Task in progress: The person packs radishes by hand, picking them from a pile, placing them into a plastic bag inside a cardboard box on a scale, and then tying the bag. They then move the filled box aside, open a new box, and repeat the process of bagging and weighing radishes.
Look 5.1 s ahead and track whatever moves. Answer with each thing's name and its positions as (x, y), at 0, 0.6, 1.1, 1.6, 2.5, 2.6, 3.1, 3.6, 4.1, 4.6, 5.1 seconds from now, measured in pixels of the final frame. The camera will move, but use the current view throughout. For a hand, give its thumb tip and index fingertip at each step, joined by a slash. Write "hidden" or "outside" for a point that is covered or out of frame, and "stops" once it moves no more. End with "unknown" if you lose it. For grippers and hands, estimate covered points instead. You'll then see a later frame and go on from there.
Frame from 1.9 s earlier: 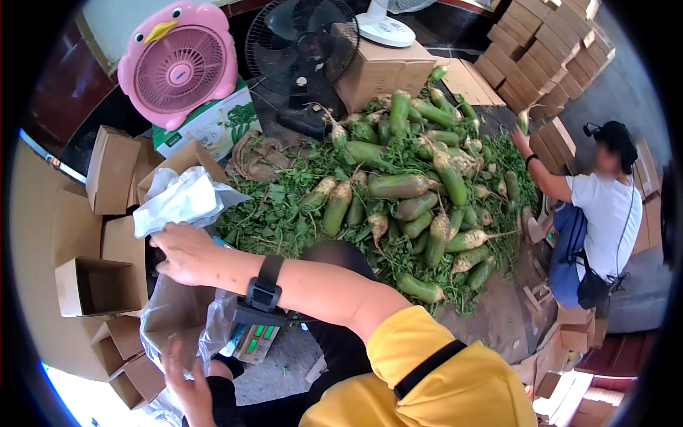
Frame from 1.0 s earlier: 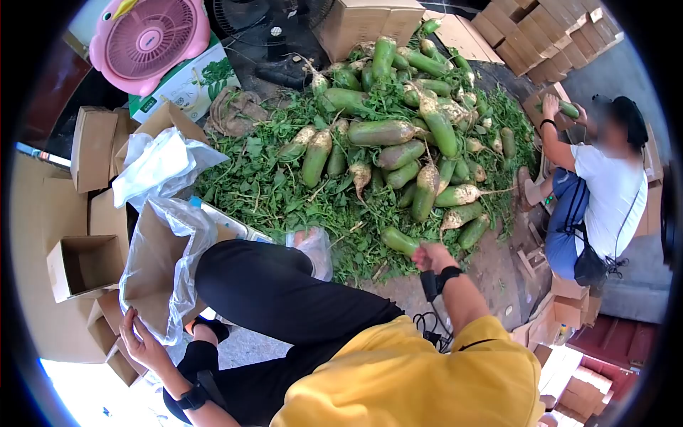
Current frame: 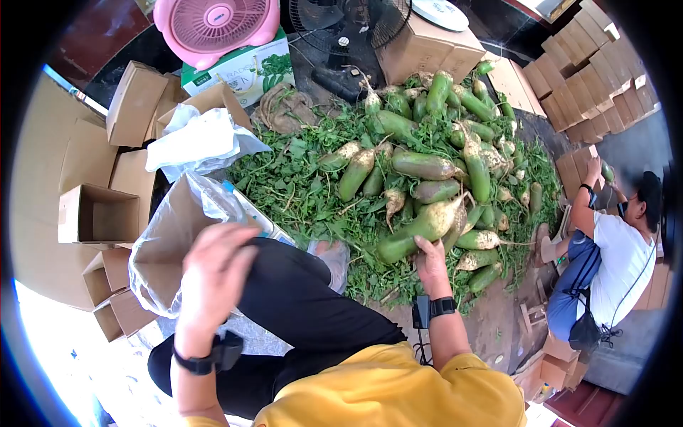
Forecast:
green radish: (420, 231) (397, 158) (315, 146) (45, 318) (183, 425) outside (219, 411) outside hidden hidden hidden
radish leaf stalk: hidden hidden hidden hidden (194, 417) (208, 426) outside (121, 395) (316, 148) hidden hidden
left hand: (244, 250)/(251, 231) (340, 215)/(337, 195) (327, 194)/(300, 140) (74, 363)/(65, 324) outside outside (220, 426)/(220, 415) outside outside (134, 385)/(128, 376) (100, 317)/(94, 303)
right hand: (418, 234)/(423, 223) (408, 171)/(406, 140) (364, 130)/(378, 108) (77, 227)/(76, 189) (198, 426)/(193, 416) outside/(198, 423) outside/(234, 424) (104, 393)/(103, 384) (304, 122)/(318, 127) (354, 202)/(361, 196) (324, 163)/(329, 145)

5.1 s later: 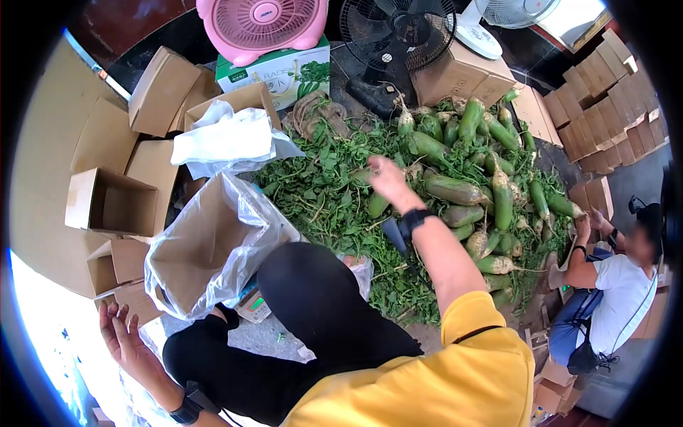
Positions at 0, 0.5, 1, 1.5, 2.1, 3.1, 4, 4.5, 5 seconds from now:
bunch of radish leaves: hidden (323, 193) (321, 183) (328, 134) (338, 126) (365, 115) hidden hidden hidden
bunch of radish leaves: hidden hidden hidden hidden hidden (296, 188) (391, 163) (427, 288) hidden
left hand: (112, 319)/(104, 302) (119, 296)/(114, 282) (134, 287)/(131, 274) (136, 288)/(136, 276) (142, 285)/(141, 273) (147, 291)/(148, 281) (153, 273)/(162, 277) (144, 295)/(145, 284) (151, 292)/(152, 283)
right hand: (363, 179)/(368, 162) (335, 227)/(318, 213) (322, 200)/(313, 187) (350, 133)/(346, 125) (351, 117)/(353, 106) (310, 191)/(304, 186) (415, 167)/(414, 150) (434, 296)/(439, 281) (343, 187)/(357, 166)

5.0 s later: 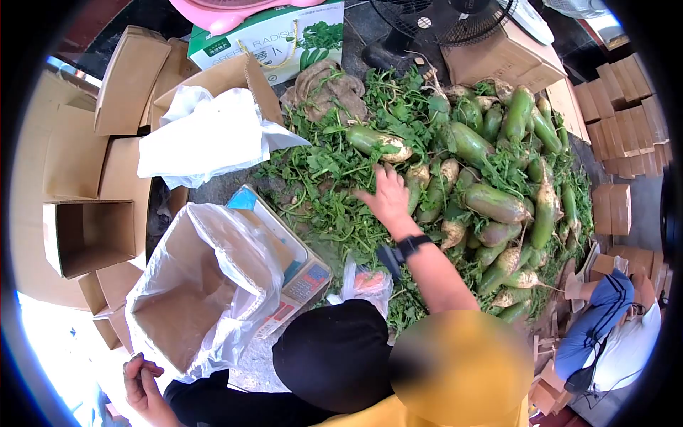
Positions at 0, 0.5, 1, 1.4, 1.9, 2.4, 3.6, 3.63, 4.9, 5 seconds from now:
green radish: (379, 144) (379, 144) (355, 158) (321, 163) stops
green radish: (470, 145) (470, 145) (470, 145) (470, 145) (465, 153) (390, 211) (375, 217) stops
left hand: (140, 366)/(138, 354) (147, 366)/(148, 355) (146, 362)/(144, 348) (149, 367)/(144, 351) (148, 362)/(144, 345) (147, 383)/(144, 367) (138, 383)/(135, 370) stops
right hand: (362, 192)/(380, 164) (346, 150)/(346, 145) (357, 178)/(372, 165) (444, 135)/(443, 124) (427, 148)/(428, 149) (401, 263)/(398, 258) (421, 239)/(422, 239) (422, 238)/(423, 237) (447, 306)/(459, 297) (434, 270)/(441, 261)

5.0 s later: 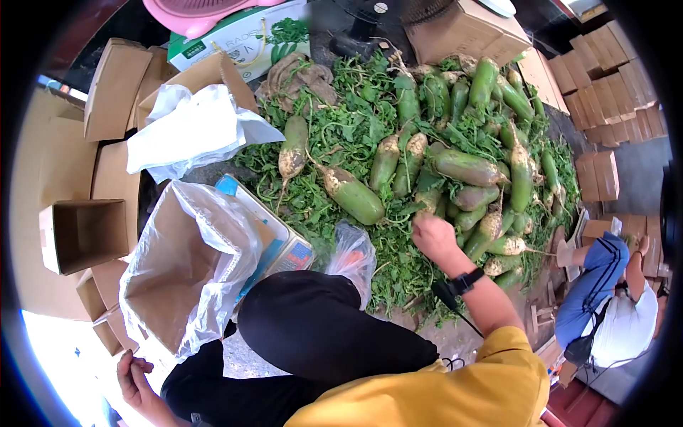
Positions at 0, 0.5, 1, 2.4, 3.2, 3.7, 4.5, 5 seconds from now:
green radish: (353, 195) (342, 186) (321, 194) (396, 149) (148, 294) (223, 267) stops
left hand: (129, 362)/(128, 350) (135, 355)/(132, 343) (286, 212)/(275, 164) (178, 218)/(178, 193) (164, 343)/(133, 313) (166, 341)/(128, 308) (164, 329)/(134, 302) (151, 327)/(129, 302)
right hand: (413, 237)/(419, 228) (346, 207)/(358, 178) (347, 213)/(336, 160) (403, 147)/(397, 129) (167, 313)/(120, 272) (227, 268)/(202, 254) (178, 314)/(170, 299) (428, 174)/(425, 169)

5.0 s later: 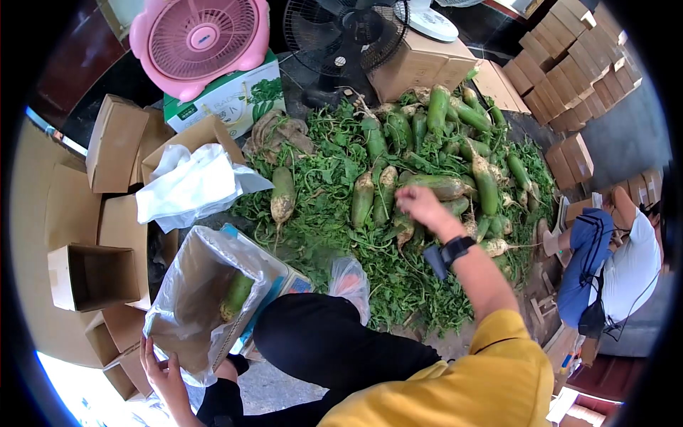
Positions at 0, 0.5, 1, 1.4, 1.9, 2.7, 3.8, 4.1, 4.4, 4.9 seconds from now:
green radish: (362, 200) (362, 200) (365, 196) (356, 194) (356, 195) (323, 184) (325, 148) (340, 127) (353, 144) (227, 180)
left hand: (171, 357)/(149, 335) (167, 348)/(149, 328) (164, 347)/(149, 328) (165, 347)/(151, 327) (167, 350)/(153, 328) (159, 342)/(145, 324) (288, 197)/(283, 205) (292, 225)/(283, 223) (295, 213)/(265, 200) (176, 343)/(162, 323)
right hand: (397, 198)/(395, 194) (345, 239)/(363, 225) (362, 210)/(371, 198) (348, 202)/(363, 201) (353, 218)/(368, 206) (332, 192)/(322, 182) (331, 150)/(320, 140) (323, 157)/(342, 122) (346, 156)/(353, 129) (252, 217)/(226, 157)

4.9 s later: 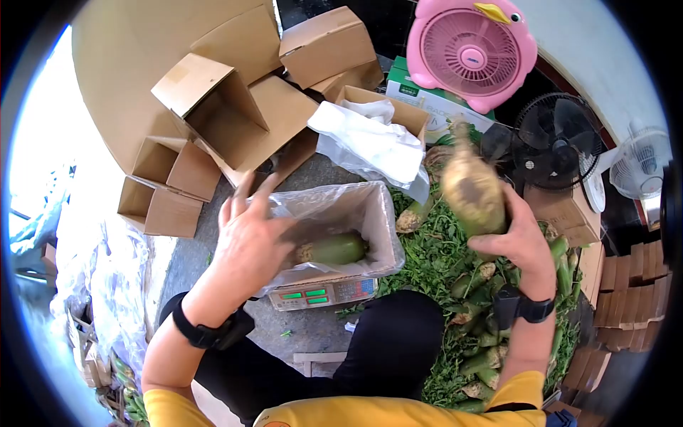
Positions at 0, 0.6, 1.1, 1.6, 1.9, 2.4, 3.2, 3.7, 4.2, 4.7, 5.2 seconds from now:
green radish: (475, 195) (303, 245) (303, 231) (318, 226) stops
green radish: (475, 277) (475, 277) (475, 277) (475, 277) (475, 277) (475, 277) (472, 279) (468, 275) (447, 279) (438, 286) (438, 286)
green radish: (475, 305) (475, 305) (475, 305) (475, 305) (475, 305) (475, 305) (475, 305) (475, 305) (475, 305) (469, 286) (460, 297)
left hand: (285, 246)/(293, 220) (250, 269)/(238, 214) (251, 271)/(240, 216) (250, 277)/(240, 220) (260, 276)/(253, 231) (247, 249)/(249, 228) (261, 228)/(264, 212) (266, 228)/(268, 213) (261, 230)/(264, 214) (258, 234)/(263, 216) (255, 236)/(261, 218)
right hand: (477, 235)/(482, 180) (328, 250)/(329, 239) (328, 236)/(322, 232) (339, 264)/(335, 255) (337, 276)/(338, 265) (482, 233)/(477, 222) (452, 286)/(456, 292) (456, 278)/(464, 287) (437, 286)/(443, 288) (449, 308)/(457, 310) (445, 331)/(448, 332)

